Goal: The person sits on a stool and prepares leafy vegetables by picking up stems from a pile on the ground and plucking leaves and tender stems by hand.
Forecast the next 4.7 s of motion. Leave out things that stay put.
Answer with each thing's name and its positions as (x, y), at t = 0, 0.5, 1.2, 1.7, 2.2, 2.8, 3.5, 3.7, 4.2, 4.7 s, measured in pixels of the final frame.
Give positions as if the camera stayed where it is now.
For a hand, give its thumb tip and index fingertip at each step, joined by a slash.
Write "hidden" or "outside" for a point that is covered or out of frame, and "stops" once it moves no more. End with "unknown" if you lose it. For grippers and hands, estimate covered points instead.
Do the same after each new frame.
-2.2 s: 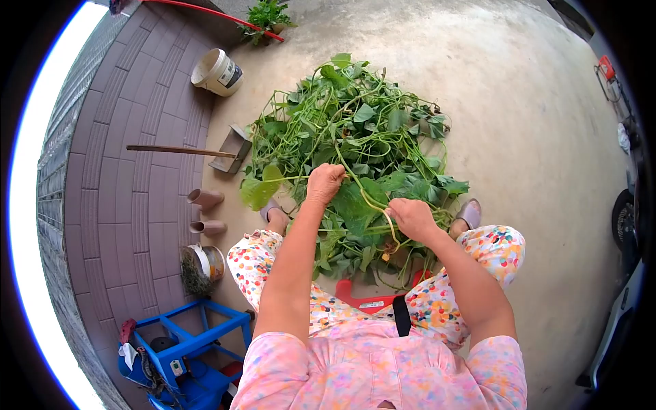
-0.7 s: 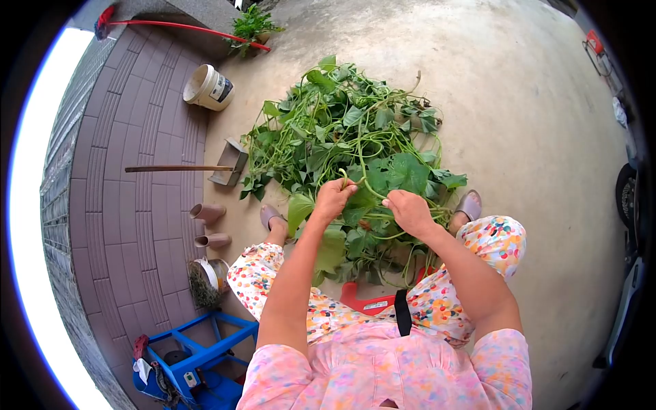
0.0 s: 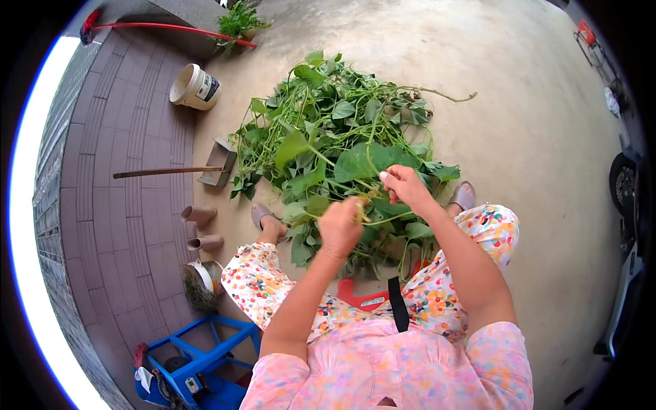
long green leafy vine: (377, 172) (355, 183) (348, 185) (355, 193) (369, 170) (370, 173) (363, 179) (361, 178) (363, 170) (369, 175)
bunch of plucked leaf stems: (320, 190) (317, 192) (261, 180) (260, 183) (311, 195) (304, 204) (292, 206) (302, 203) (247, 211) (322, 212)
left hand: (357, 208)/(360, 200) (371, 206)/(372, 202) (316, 178)/(310, 179) (299, 167)/(299, 166) (346, 171)/(342, 167) (356, 178)/(347, 176) (347, 185)/(341, 186) (345, 180)/(343, 183) (278, 171)/(273, 169) (378, 198)/(377, 193)
right hand: (382, 175)/(383, 184) (383, 172)/(389, 173) (366, 198)/(376, 204) (370, 203)/(378, 210) (382, 182)/(390, 188) (381, 180)/(391, 184) (374, 185)/(383, 187) (372, 185)/(382, 188) (376, 179)/(384, 185) (381, 175)/(383, 183)

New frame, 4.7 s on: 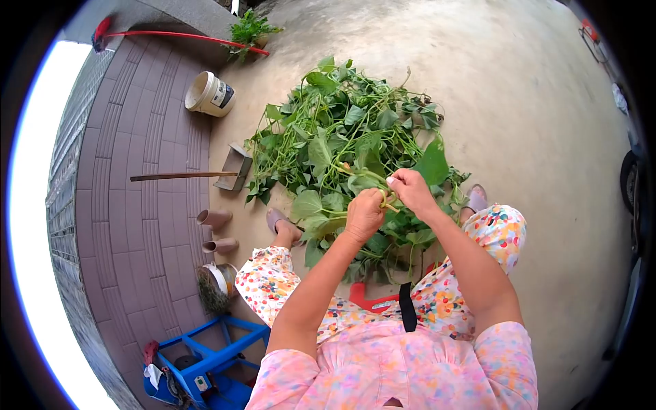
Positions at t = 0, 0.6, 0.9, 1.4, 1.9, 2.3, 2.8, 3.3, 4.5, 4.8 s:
long green leafy vine: (378, 178) (396, 160) (396, 158) (396, 163) (383, 176) (373, 174) (367, 178) (389, 161) (398, 158) (395, 161)
bunch of plucked leaf stems: (333, 214) (285, 208) (354, 221) (362, 211) (303, 200) (291, 187) (289, 177) (253, 211) (277, 198) (350, 201)
left hand: (387, 200)/(385, 195) (309, 172)/(311, 178) (395, 207)/(386, 203) (410, 219)/(419, 208) (354, 182)/(355, 178) (359, 179)/(354, 175) (345, 175)/(345, 171) (284, 164)/(283, 160) (317, 155)/(312, 157) (390, 168)/(384, 171)
right hand: (390, 178)/(392, 186) (404, 160)/(405, 165) (414, 147)/(408, 158) (420, 140)/(405, 153) (402, 163)/(407, 181) (382, 181)/(391, 188) (378, 182)/(385, 189) (398, 166)/(404, 177) stops

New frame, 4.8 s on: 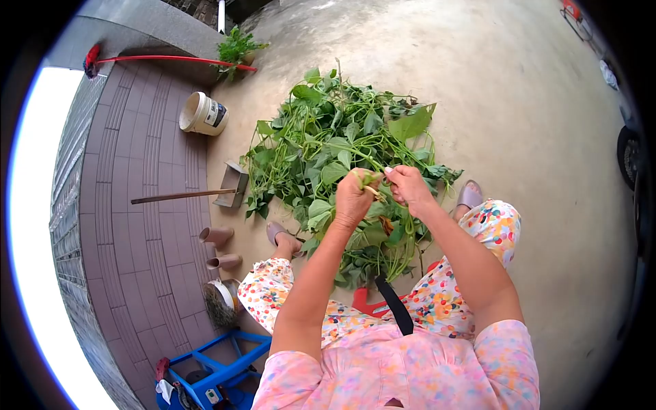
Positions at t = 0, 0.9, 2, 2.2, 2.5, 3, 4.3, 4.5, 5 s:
long green leafy vine: (379, 167) (371, 178) (377, 184) (365, 179) (364, 175) (375, 169) (364, 177) (365, 178) (380, 168)
bunch of plucked leaf stems: (338, 210) (297, 191) (327, 214) (308, 216) (296, 215) (268, 214) (313, 220) (318, 221) (294, 213)
left hand: (375, 175)/(369, 178) (344, 183)/(346, 182) (374, 197)/(371, 192) (350, 174)/(346, 174) (342, 169)/(336, 170) (294, 169)/(287, 168) (364, 188)/(362, 185) (364, 187)/(362, 185) (327, 189)/(324, 191)
right hand: (387, 169)/(392, 182) (383, 178)/(386, 185) (394, 157)/(391, 172) (373, 181)/(377, 194) (372, 182)/(376, 193) (383, 173)/(385, 185) (376, 185)/(379, 189) (375, 186)/(377, 198) (387, 170)/(386, 175)

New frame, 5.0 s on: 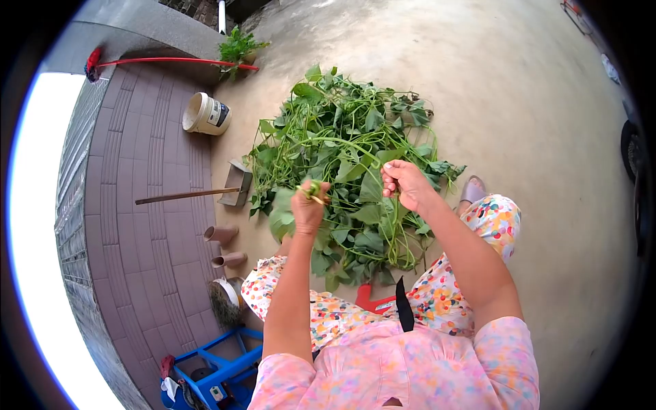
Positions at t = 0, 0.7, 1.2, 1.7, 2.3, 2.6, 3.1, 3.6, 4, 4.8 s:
long green leafy vine: (378, 164) (394, 175) (398, 173) (364, 184) (357, 177) (376, 168) (372, 171) (380, 171) (366, 177) (380, 157)
bunch of plucked leaf stems: (294, 210) (354, 211) (361, 212) (307, 200) (283, 203) (271, 214) (349, 208) (355, 216) (306, 195) (223, 202)
left hand: (326, 185)/(323, 187) (394, 211)/(394, 199) (409, 215)/(405, 198) (357, 170)/(352, 170) (335, 164)/(331, 161) (295, 162)/(291, 163) (360, 166)/(350, 166) (374, 175)/(368, 175) (354, 172)/(353, 167) (243, 177)/(235, 182)
right hand: (385, 166)/(384, 171) (400, 145)/(391, 154) (411, 138)/(397, 147) (377, 172)/(385, 189) (366, 182)/(379, 191) (385, 171)/(391, 178) (376, 183)/(382, 176) (384, 181)/(387, 167) (371, 177)/(376, 171) (388, 164)/(393, 164)

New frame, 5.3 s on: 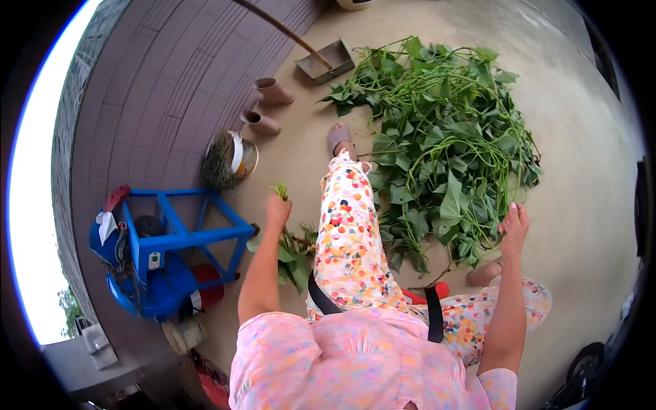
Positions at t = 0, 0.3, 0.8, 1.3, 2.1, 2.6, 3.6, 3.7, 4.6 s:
long green leafy vine: (517, 195) (510, 193) (505, 190) (522, 198) (515, 198) (532, 202) (515, 190) (512, 188) (513, 198)
bunch of plucked leaf stems: (281, 236) (293, 263) (302, 256) hidden hidden hidden hidden hidden hidden
bunch of plucked leaf stems: hidden hidden hidden hidden (469, 162) (406, 111) (473, 200) (467, 201) (469, 229)
left hand: (290, 201)/(281, 200) (294, 240)/(289, 241) (278, 193)/(276, 193) (494, 225)/(500, 216) (511, 179)/(499, 175) (462, 108)/(449, 110) (507, 177)/(505, 176) (503, 176)/(500, 174) (500, 219)/(498, 217)
right hand: (513, 203)/(509, 203) (507, 204)/(503, 205) (505, 201)/(500, 204) (525, 203)/(517, 208) (516, 220)/(513, 223) (532, 213)/(525, 225) (522, 206)/(512, 223) stops

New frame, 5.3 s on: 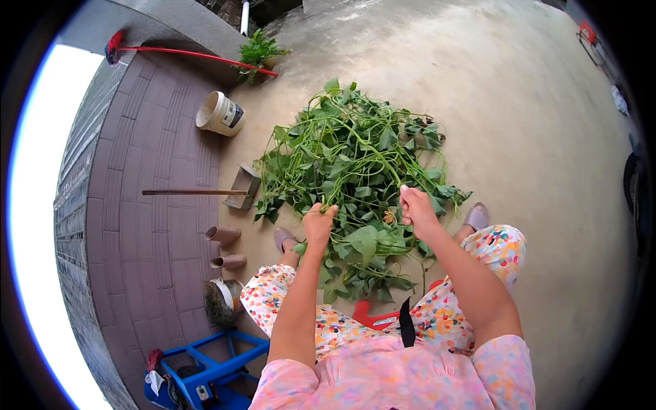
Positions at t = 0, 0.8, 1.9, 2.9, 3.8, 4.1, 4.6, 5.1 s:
long green leafy vine: (397, 181) (394, 190) (399, 188) (379, 190) (377, 196) (385, 188) (380, 194) (398, 185)
bunch of plucked leaf stems: (312, 238) (378, 249) (384, 252) (368, 229) (326, 229) (355, 236) (369, 239) (338, 241)
left hand: (332, 207)/(328, 211) (400, 222)/(407, 231) (375, 211)/(381, 218) (378, 198)/(380, 196) (331, 186)/(332, 184) (359, 195)/(362, 201) (383, 215)/(382, 213) (362, 208)/(363, 209)
right hand: (404, 187)/(405, 203) (394, 188)/(389, 195) (401, 190)/(397, 199) (383, 197)/(384, 206) (383, 202)/(391, 213) (389, 193)/(392, 208) (385, 195)/(384, 204) (400, 186)/(399, 196)

